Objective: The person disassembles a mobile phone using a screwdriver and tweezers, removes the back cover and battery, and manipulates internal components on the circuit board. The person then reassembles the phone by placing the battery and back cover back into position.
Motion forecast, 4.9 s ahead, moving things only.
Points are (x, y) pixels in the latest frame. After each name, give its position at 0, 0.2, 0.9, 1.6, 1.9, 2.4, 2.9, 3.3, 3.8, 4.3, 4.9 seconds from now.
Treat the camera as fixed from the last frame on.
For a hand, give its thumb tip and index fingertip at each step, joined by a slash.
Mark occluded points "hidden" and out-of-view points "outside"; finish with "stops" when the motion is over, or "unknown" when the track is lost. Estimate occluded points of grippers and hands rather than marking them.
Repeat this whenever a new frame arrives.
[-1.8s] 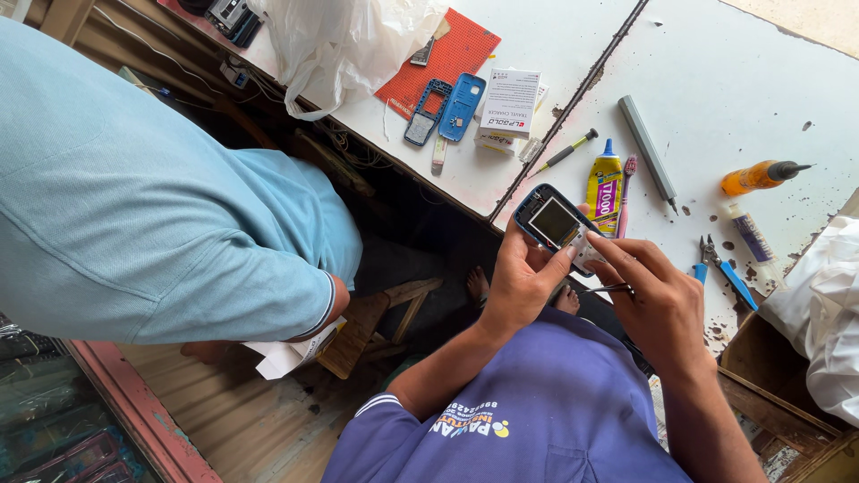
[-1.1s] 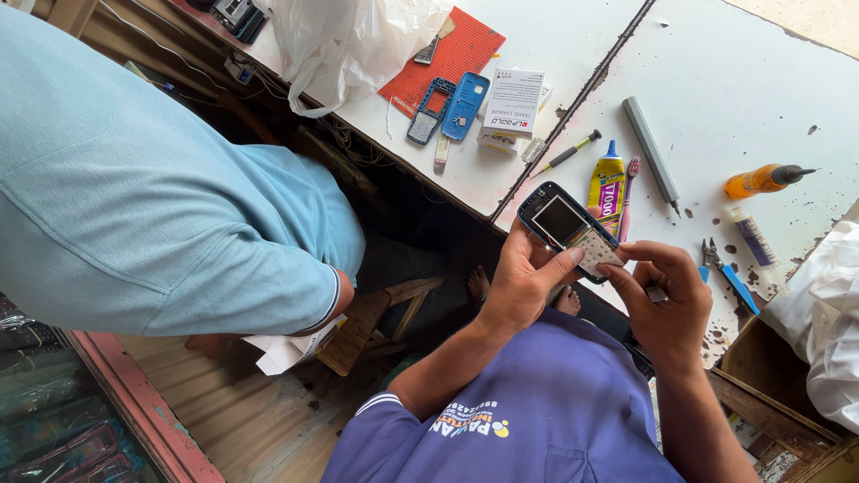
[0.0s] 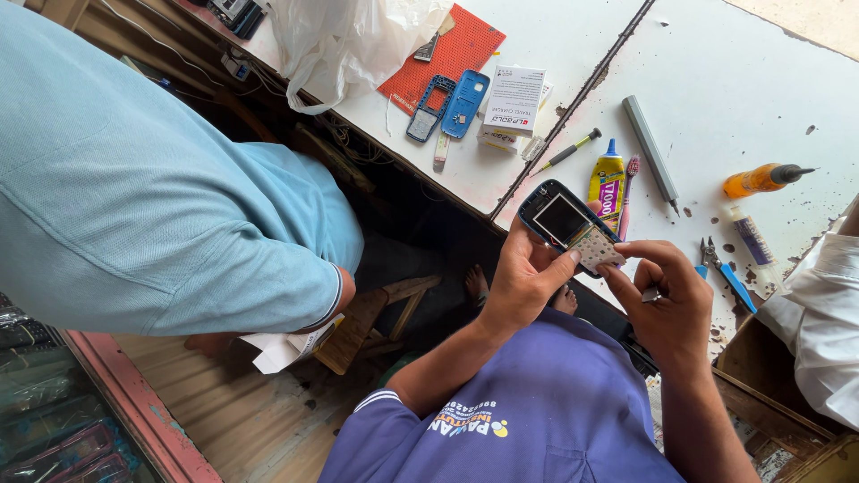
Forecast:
black tweezers: (650, 294) (649, 294) (647, 295) (647, 296) (642, 296) (622, 295) (620, 291) (622, 286) (623, 306) (630, 278) (633, 277)
right hand: (602, 272)/(623, 246) (600, 272)/(613, 254) (600, 273)/(612, 251) (600, 274)/(611, 250) (599, 275)/(610, 249) (601, 275)/(594, 251) (606, 277)/(593, 250) (605, 278)/(595, 250) (623, 272)/(603, 255) (604, 259)/(606, 232) (607, 257)/(609, 229)

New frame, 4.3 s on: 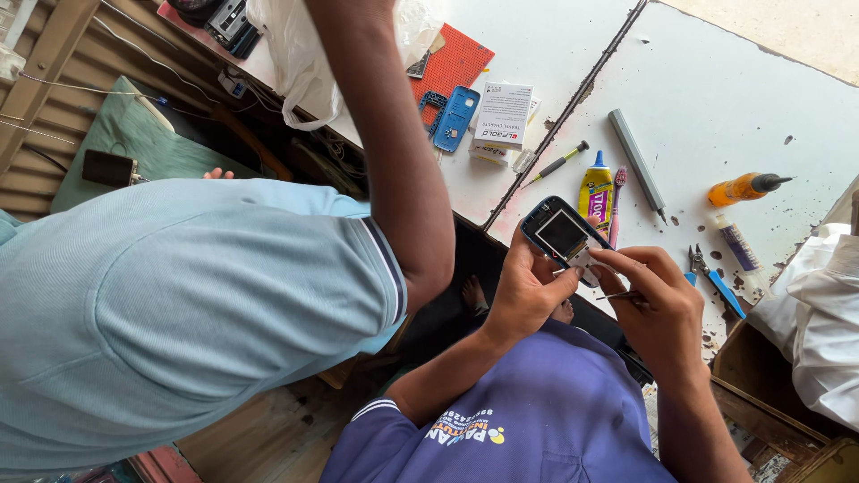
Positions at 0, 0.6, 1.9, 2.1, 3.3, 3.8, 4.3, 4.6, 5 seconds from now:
opened blue mobile phone: (569, 240) (573, 238) (577, 241) (575, 236) (578, 238) (573, 244) (573, 257) (528, 273) (506, 304)
black tweezers: (623, 295) (626, 294) (657, 274) (651, 271) (629, 270) (621, 277) (618, 276) (588, 274) (610, 316)
left hand: (579, 273)/(562, 220) (582, 269)/(568, 218) (591, 275)/(574, 215) (586, 277)/(565, 210) (568, 280)/(562, 212) (566, 290)/(561, 221) (568, 299)/(564, 231) (534, 290)/(529, 258) (511, 317)/(510, 301)
right hand: (598, 276)/(598, 249) (601, 273)/(601, 246) (610, 271)/(609, 260) (606, 268)/(607, 253) (587, 284)/(597, 254) (594, 289)/(594, 262) (585, 286)/(587, 264) (572, 289)/(562, 288) (591, 318)/(580, 325)

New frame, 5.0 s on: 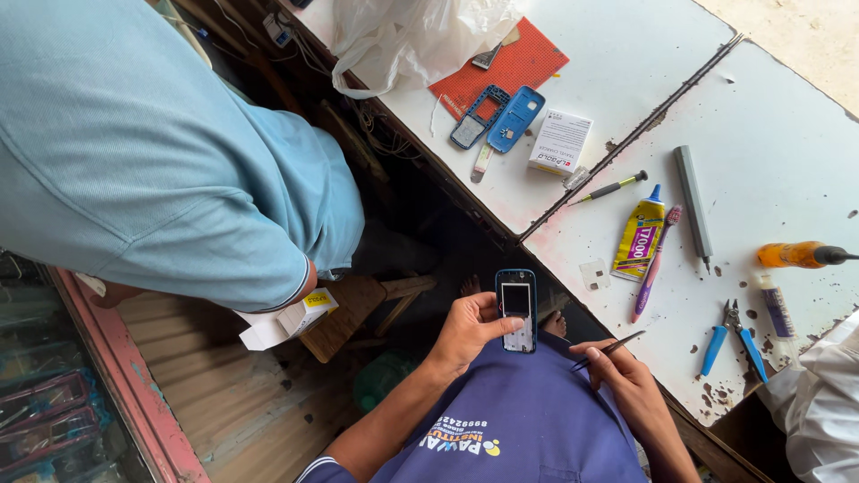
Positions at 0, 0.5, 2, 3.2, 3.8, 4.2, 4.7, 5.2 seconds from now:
opened blue mobile phone: (517, 310) (516, 321) (573, 291) (577, 295) (578, 297) stops
black tweezers: (608, 349) (590, 338) (624, 326) (627, 333) (626, 335) stops
left hand: (519, 323)/(521, 308) (520, 341)/(520, 325) (563, 320)/(564, 301) (566, 322)/(568, 305) stops
right hand: (590, 346)/(575, 350) (561, 328)/(551, 320) (584, 316)/(589, 292) (586, 320)/(592, 297) (586, 322)/(592, 299) stops

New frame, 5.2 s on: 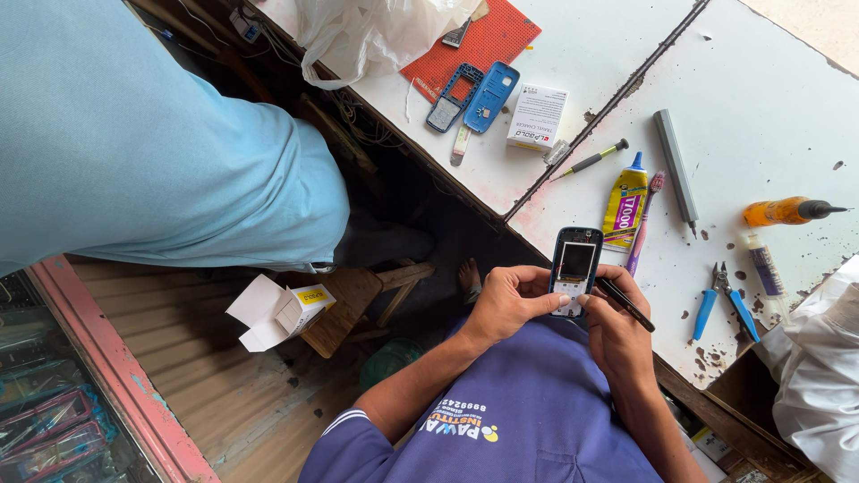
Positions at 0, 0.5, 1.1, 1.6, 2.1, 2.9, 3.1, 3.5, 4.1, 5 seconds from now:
opened blue mobile phone: (573, 272) (573, 274) (574, 275) (575, 276) (574, 274) (567, 277) (563, 277) (546, 291) stops
black tweezers: (625, 305) (624, 305) (625, 307) (625, 308) (623, 307) (657, 243) stops
blue-handled cutting pliers: (721, 297) (721, 297) (721, 297) (721, 297) (721, 297) (721, 297) (721, 297) (654, 322) (555, 315) (553, 313)
right hand: (584, 297)/(588, 272) (584, 298)/(589, 274) (584, 299)/(589, 275) (584, 300)/(589, 276) (582, 299)/(588, 275) (662, 291)/(697, 296) (682, 310)/(740, 305) (651, 343)/(668, 312) (557, 331)/(573, 295) (554, 332)/(572, 296)

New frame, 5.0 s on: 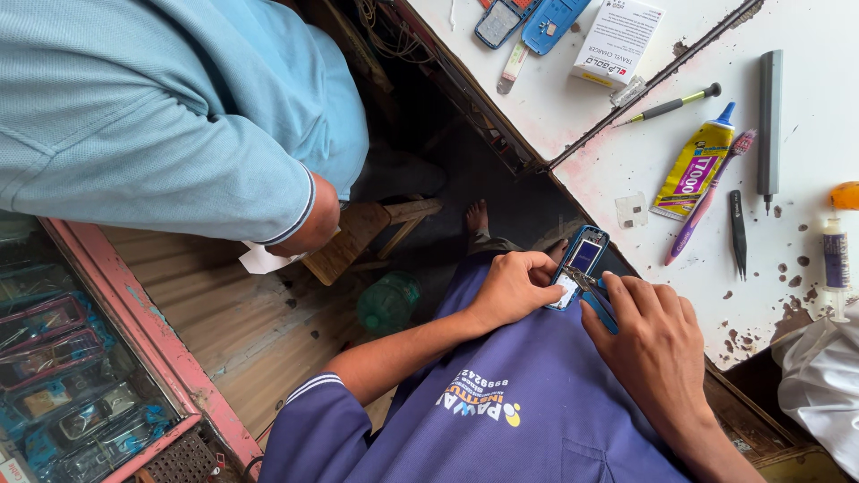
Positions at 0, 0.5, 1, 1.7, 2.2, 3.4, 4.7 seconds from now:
blue-handled cutting pliers: (595, 295) (593, 288) (586, 281) (589, 278) (586, 276) (579, 273) (582, 267)
right hand: (585, 311)/(613, 275) (588, 310)/(620, 285) (591, 300)/(623, 292) (589, 302)/(624, 283) (589, 297)/(626, 286) (581, 283)/(625, 287) (577, 277)/(626, 283)

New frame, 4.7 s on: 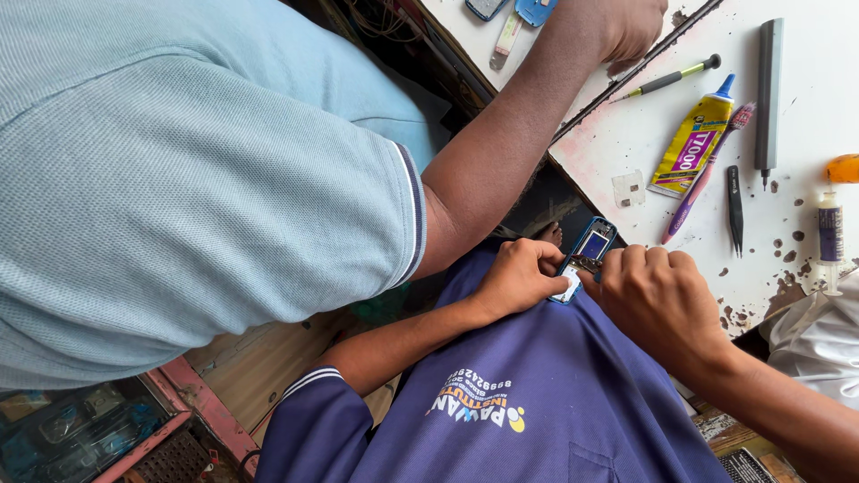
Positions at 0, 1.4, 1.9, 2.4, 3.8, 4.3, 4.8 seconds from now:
opened blue mobile phone: (582, 260) (585, 265) (586, 260) (586, 253) (599, 231) (603, 232) (606, 234)
blue-handled cutting pliers: (588, 267) (596, 278) (604, 282) (613, 283) (591, 287) stops
left hand: (567, 280)/(564, 266) (567, 287)/(567, 273) (565, 279)/(566, 269) (568, 275)/(565, 265) (586, 258)/(583, 245) (592, 258)/(586, 242) (591, 257)/(590, 240)
right hand: (582, 278)/(633, 285) (583, 286)/(639, 289) (584, 295)/(640, 295) (587, 283)/(635, 307) (575, 285)/(599, 277) stops

